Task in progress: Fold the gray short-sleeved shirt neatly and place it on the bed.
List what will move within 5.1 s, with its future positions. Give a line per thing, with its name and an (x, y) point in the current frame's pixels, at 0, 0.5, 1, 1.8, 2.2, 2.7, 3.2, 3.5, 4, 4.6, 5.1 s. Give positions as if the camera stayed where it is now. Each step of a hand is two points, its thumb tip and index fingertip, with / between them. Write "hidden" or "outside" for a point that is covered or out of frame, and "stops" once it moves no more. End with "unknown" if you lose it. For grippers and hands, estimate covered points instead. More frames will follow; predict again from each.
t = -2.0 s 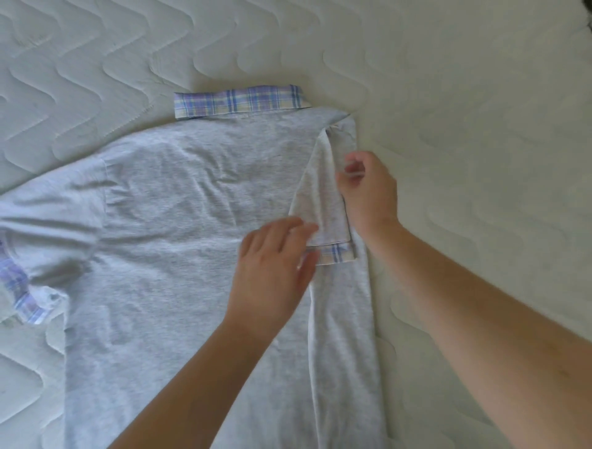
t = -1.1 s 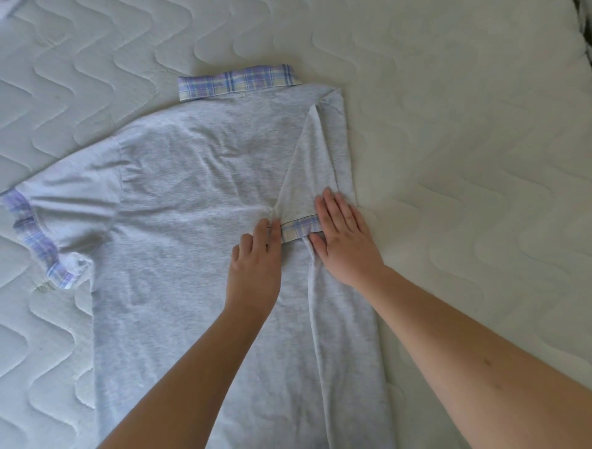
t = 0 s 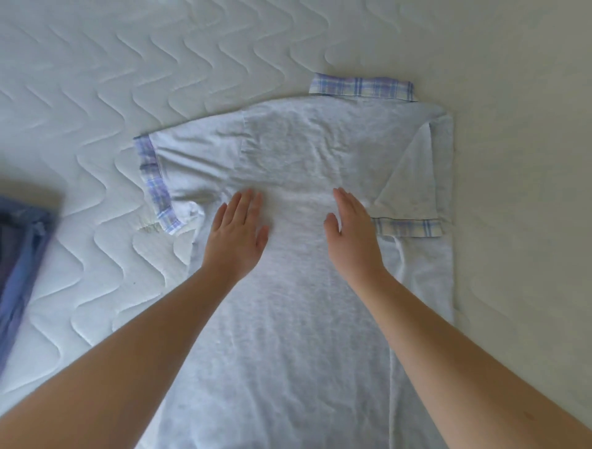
gray short-sleeved shirt with plaid collar: (310, 268) (300, 250) (309, 232) (311, 235) (312, 218) (338, 223) (344, 228) (346, 232) (349, 232) (347, 247) (349, 250)
left hand: (264, 226)/(254, 194) (253, 213)/(244, 184) (255, 218)/(247, 189) (186, 143)/(173, 135) (253, 129)/(260, 119) (266, 121)/(284, 116) (292, 117)/(289, 107) (288, 105)/(281, 102) (284, 104)/(279, 101) (278, 158)/(260, 168) (262, 226)/(251, 236)
right hand: (331, 214)/(335, 191) (273, 143)/(270, 138) (290, 108)/(278, 109) (300, 110)/(285, 108) (298, 113)/(284, 111) (304, 122)/(314, 138) (325, 164)/(343, 159) (338, 163)/(354, 170) (351, 162)/(367, 156) (323, 172)/(321, 153) (294, 232)/(287, 210)

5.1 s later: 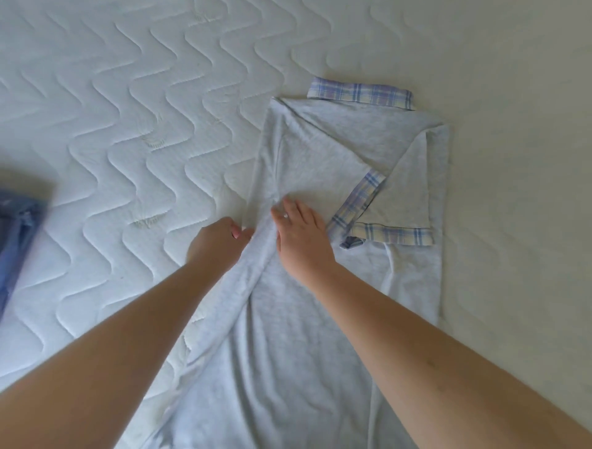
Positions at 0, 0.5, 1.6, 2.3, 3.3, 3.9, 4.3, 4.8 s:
gray short-sleeved shirt with plaid collar: (338, 255) (334, 269) (334, 279) (341, 278) (345, 261) (346, 259) (349, 252) (349, 248)
left hand: (252, 227)/(241, 236) (235, 318)/(210, 320) (233, 397)/(222, 380) (235, 429)/(222, 402) (248, 275)/(241, 275) (271, 167)/(281, 151) (269, 116)/(292, 105) (295, 108)/(292, 103)
right hand: (284, 234)/(278, 212) (250, 259)/(262, 280) (255, 384)/(267, 389) (286, 440)/outside (298, 286)/(300, 301) (322, 172)/(333, 147) (335, 158)/(350, 158) (347, 151)/(364, 157)

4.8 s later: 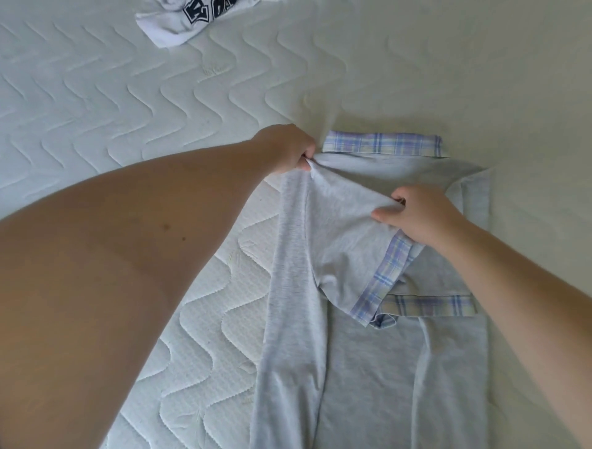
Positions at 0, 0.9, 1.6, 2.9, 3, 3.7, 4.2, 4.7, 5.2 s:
gray short-sleeved shirt with plaid collar: (377, 319) (376, 320) (379, 321) (373, 333) (376, 334) (374, 351) (372, 378) (372, 373) (370, 386)
left hand: (310, 162)/(307, 155) (322, 183)/(313, 184) (316, 204)/(310, 197) (294, 275)/(278, 253) (285, 291)/(264, 277) (281, 409)/(281, 397) outside outside outside
right hand: (370, 212)/(389, 217) (391, 232)/(396, 230) (301, 286)/(305, 251) (344, 298)/(348, 286) (328, 324)/(337, 322) (295, 421)/(300, 429) outside outside outside

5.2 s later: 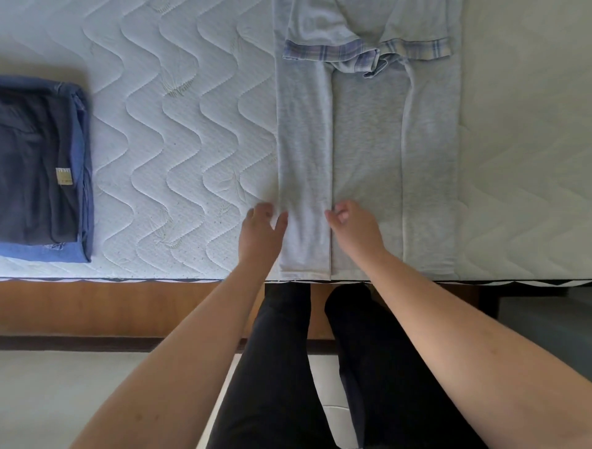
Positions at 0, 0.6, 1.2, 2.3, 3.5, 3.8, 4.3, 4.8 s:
gray short-sleeved shirt with plaid collar: (368, 109) (369, 108) (371, 111) (408, 119) (406, 197) (387, 164) (374, 146) (368, 138)
left hand: (285, 212)/(274, 211) (297, 222)/(285, 221) (301, 268)/(295, 261) (311, 261)/(299, 245) (281, 219)/(312, 224) (268, 142)/(290, 145) (287, 85)/(297, 84) (307, 82)/(306, 76)
right hand: (328, 210)/(334, 214) (338, 223)/(348, 223) (427, 249)/(442, 252) (499, 253)/(510, 242) outside/(545, 219) (554, 155)/(525, 154) (453, 70)/(440, 68) (426, 77)/(423, 68)

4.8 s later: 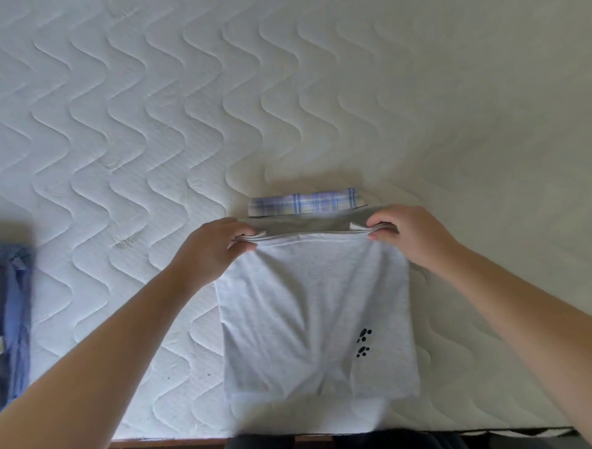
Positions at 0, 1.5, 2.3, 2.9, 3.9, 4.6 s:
gray short-sleeved shirt with plaid collar: (316, 301) (314, 287) (297, 229) (293, 189) (301, 214) (299, 212)
left hand: (253, 244)/(252, 234) (273, 215)/(261, 207) (222, 169)/(222, 155) (227, 264)/(251, 239) (283, 275)/(285, 271) (286, 252)/(282, 255)
right hand: (371, 235)/(369, 224) (342, 208)/(355, 187) (402, 167)/(413, 151) (372, 263)/(352, 238) (327, 270)/(329, 268) (318, 251)/(313, 247)

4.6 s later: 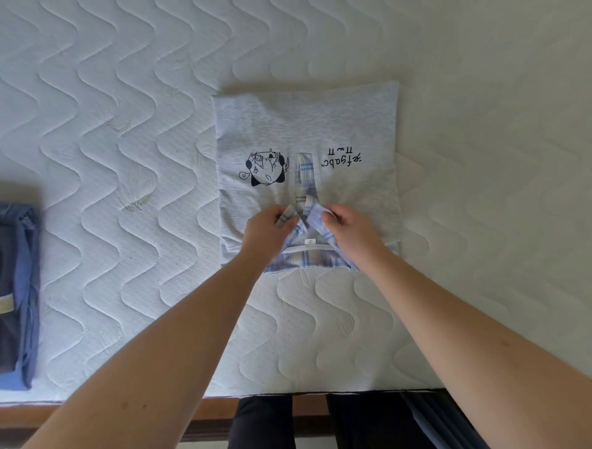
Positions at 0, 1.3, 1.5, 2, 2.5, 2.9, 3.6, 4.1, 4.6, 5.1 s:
left hand: (295, 216)/(290, 220) (324, 225)/(325, 206) (347, 242)/(349, 235) (354, 257)/(358, 246) (364, 254)/(351, 249) (267, 251)/(263, 246) (264, 268)/(254, 269) (238, 236)/(237, 257) (213, 241)/(219, 250) (237, 228)/(233, 235)
right hand: (326, 213)/(320, 211) (356, 243)/(359, 265) (371, 238)/(363, 259) (393, 238)/(392, 249) (411, 229)/(408, 241) (358, 246)/(356, 264) (352, 259)/(357, 276) (383, 236)/(376, 257) (391, 238)/(404, 249) (386, 230)/(394, 238)

